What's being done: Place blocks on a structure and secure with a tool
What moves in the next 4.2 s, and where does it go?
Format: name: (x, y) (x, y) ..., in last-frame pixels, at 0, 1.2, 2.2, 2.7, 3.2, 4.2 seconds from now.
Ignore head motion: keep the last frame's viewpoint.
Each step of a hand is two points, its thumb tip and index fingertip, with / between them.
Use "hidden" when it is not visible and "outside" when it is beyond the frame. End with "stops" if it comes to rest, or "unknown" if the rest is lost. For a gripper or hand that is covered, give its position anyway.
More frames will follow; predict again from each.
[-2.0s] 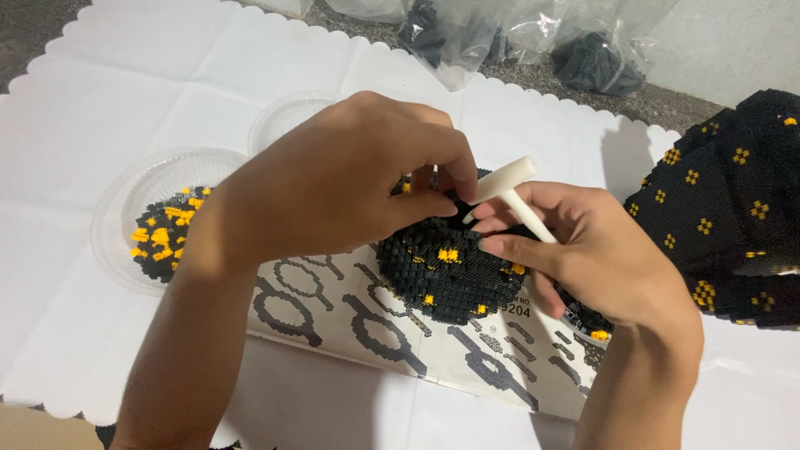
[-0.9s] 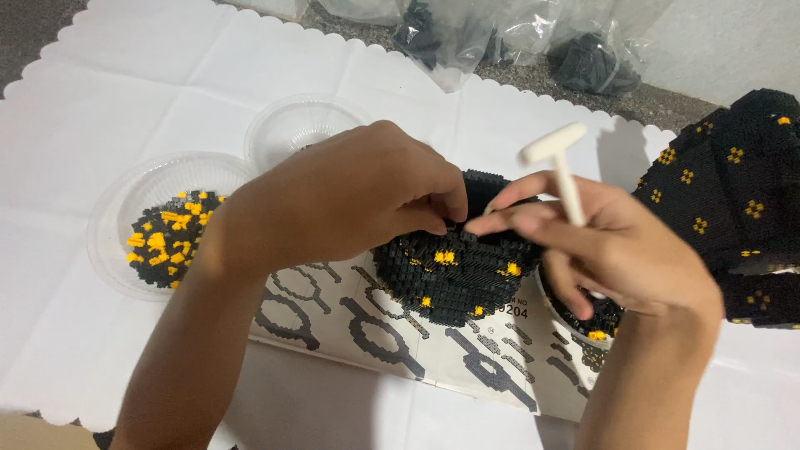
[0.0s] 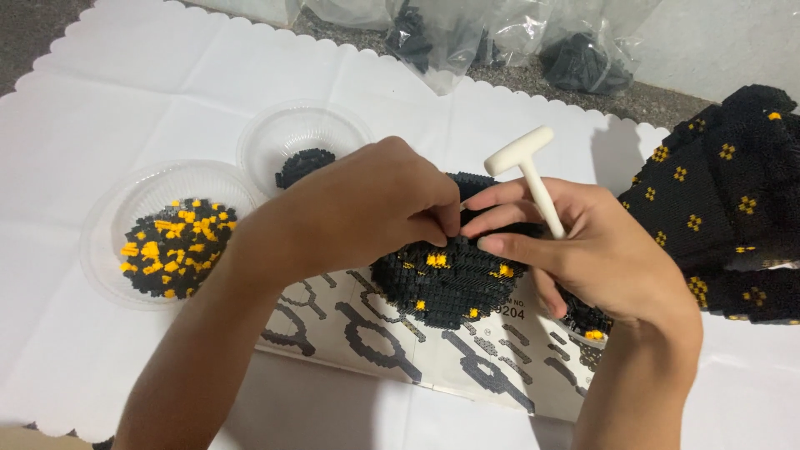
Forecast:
small white mallet: (529, 171) (520, 176) (521, 176) (522, 175) (493, 215) (491, 211)
left hand: (443, 234)/(445, 245) (439, 221)/(402, 251) (442, 229)/(428, 254) (415, 231)/(414, 256) (436, 238)/(441, 243) (432, 240)/(446, 237)
right hand: (486, 241)/(467, 217) (480, 245)/(463, 223) (482, 244)/(464, 222) (481, 244)/(464, 222) (540, 240)/(510, 233) (544, 232)/(512, 211)

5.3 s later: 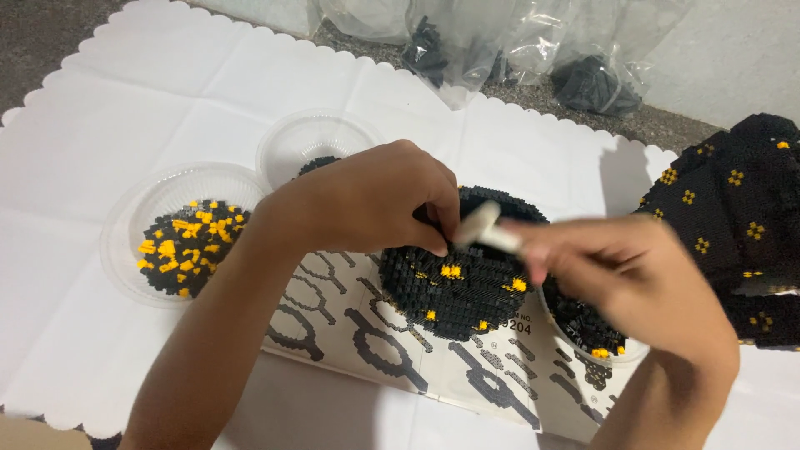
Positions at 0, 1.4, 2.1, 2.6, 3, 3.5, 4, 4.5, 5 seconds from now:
small white mallet: (489, 233) (491, 244) (508, 221) (491, 234) (483, 241) (487, 233) (537, 187) (522, 190) (513, 193)
left hand: (442, 254)/(451, 245) (444, 248)/(464, 246) (441, 245)/(459, 248) (441, 247)/(459, 251) (441, 247)/(457, 253) (442, 244)/(452, 248) (450, 241)/(455, 244) (312, 172)/(313, 173) (314, 172)/(313, 177)
right hand: (550, 255)/(512, 263) (541, 262)/(509, 243) (561, 244)/(528, 236) (542, 260)/(506, 233) (531, 266)/(495, 241) (540, 256)/(502, 232) (583, 219)/(555, 196) (569, 219)/(540, 202) (559, 220)/(529, 210)

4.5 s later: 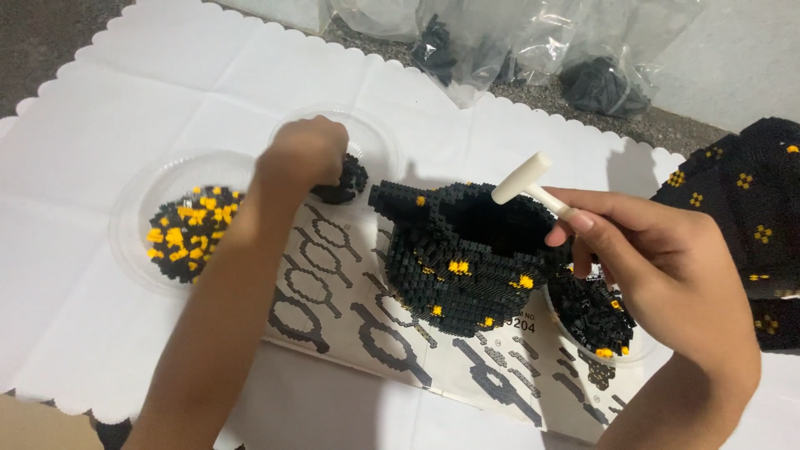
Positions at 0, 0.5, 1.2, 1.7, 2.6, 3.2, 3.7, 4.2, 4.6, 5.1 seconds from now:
small white mallet: (532, 189) (524, 192) (547, 177) (501, 220) (502, 215) (502, 224) (501, 224) (502, 220) stops
small black block: hidden hidden (452, 199) (457, 234) (455, 248) hidden hidden hidden hidden hidden
left hand: (321, 168)/(322, 169) (323, 169)/(322, 173) (442, 206)/(456, 200) (447, 224)/(430, 237) (438, 253)/(446, 250) (449, 266)/(435, 261) (449, 264)/(448, 261) (450, 254)/(441, 257) stops
right hand: (580, 219)/(550, 202) (570, 220)/(539, 209) (552, 212)/(545, 222) (501, 258)/(516, 255) (497, 266)/(506, 263) (491, 280)/(506, 280) (491, 278)/(508, 278) (490, 271)/(514, 275) (493, 268)/(511, 274) (493, 264)/(509, 273)

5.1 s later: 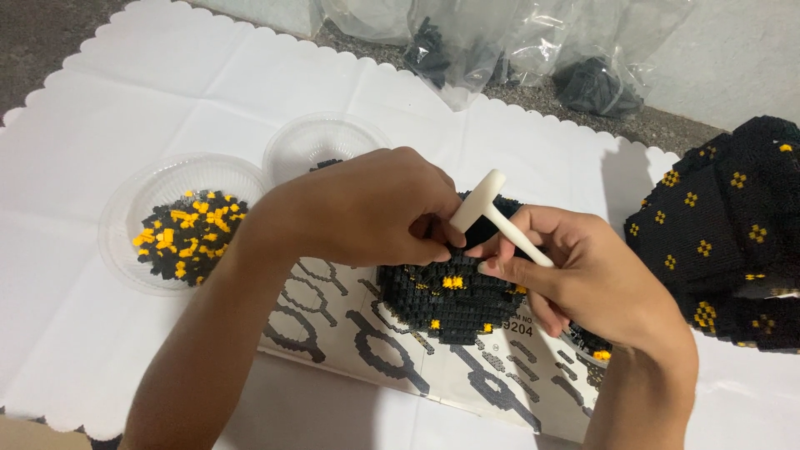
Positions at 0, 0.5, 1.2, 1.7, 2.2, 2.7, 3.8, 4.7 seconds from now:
small white mallet: (494, 216) (495, 215) (519, 199) (523, 200) (520, 200) (521, 201) (499, 221) (490, 224)
right hand: (486, 264)/(501, 272) (486, 263)/(502, 271) (502, 253)/(484, 246) (507, 251)/(496, 253) (506, 252)/(493, 254) (506, 251)/(492, 255) (538, 248)/(524, 231) (531, 250)/(514, 233)

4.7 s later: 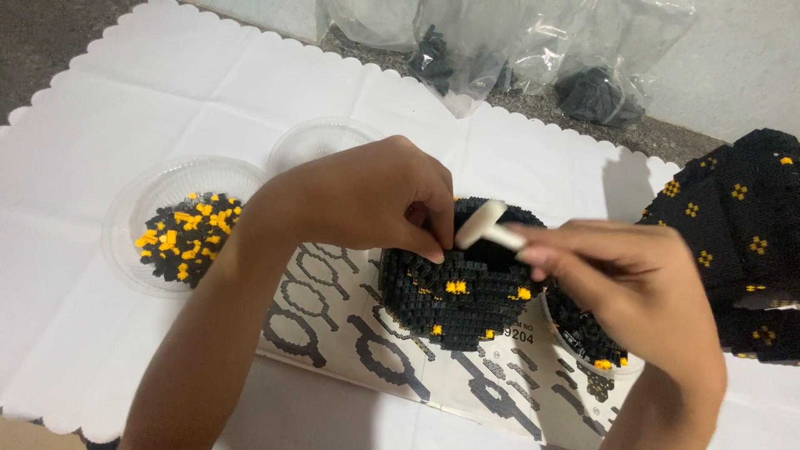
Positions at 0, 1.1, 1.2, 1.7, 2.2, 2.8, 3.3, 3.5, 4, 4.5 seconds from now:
small white mallet: (494, 233) (495, 224) (480, 246) (476, 238) (487, 233) (490, 240) (491, 250) (517, 223) (532, 211) (508, 233)
right hand: (534, 259)/(518, 242) (536, 248)/(523, 242) (522, 269)/(503, 256) (522, 258)/(503, 256) (529, 255)/(513, 253) (536, 262)/(517, 257) (539, 274)/(520, 262) (563, 246)/(550, 228) (579, 236)/(560, 222) (558, 254)/(538, 248)

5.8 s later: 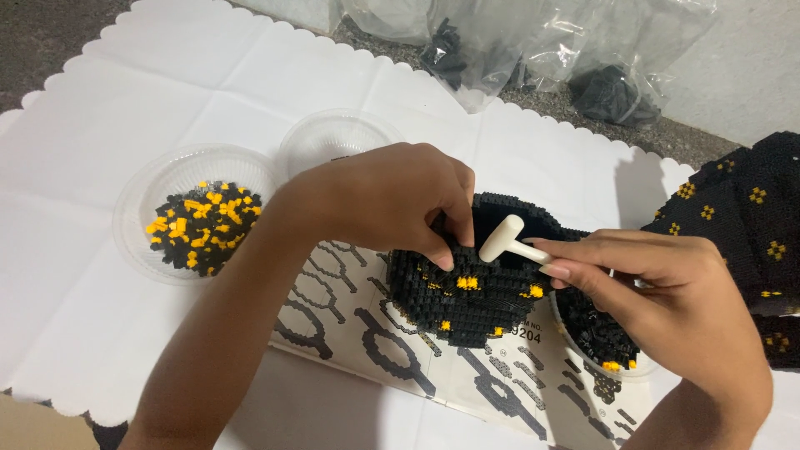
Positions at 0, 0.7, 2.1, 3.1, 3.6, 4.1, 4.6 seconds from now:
small white mallet: (512, 245) (515, 247) (511, 227) (700, 221) (696, 237) (581, 231) (557, 256)
left hand: (448, 268)/(462, 253) (448, 268)/(462, 253) (447, 267)/(471, 254) (350, 83)/(353, 98) (258, 202)/(270, 172) (231, 196)/(257, 191) (346, 141)/(353, 141)
right hand: (562, 268)/(544, 263) (564, 273)/(548, 267) (558, 250)/(537, 229) (669, 235)/(652, 265) (663, 243)/(631, 276) (551, 246)/(525, 233) (509, 282)/(507, 264)

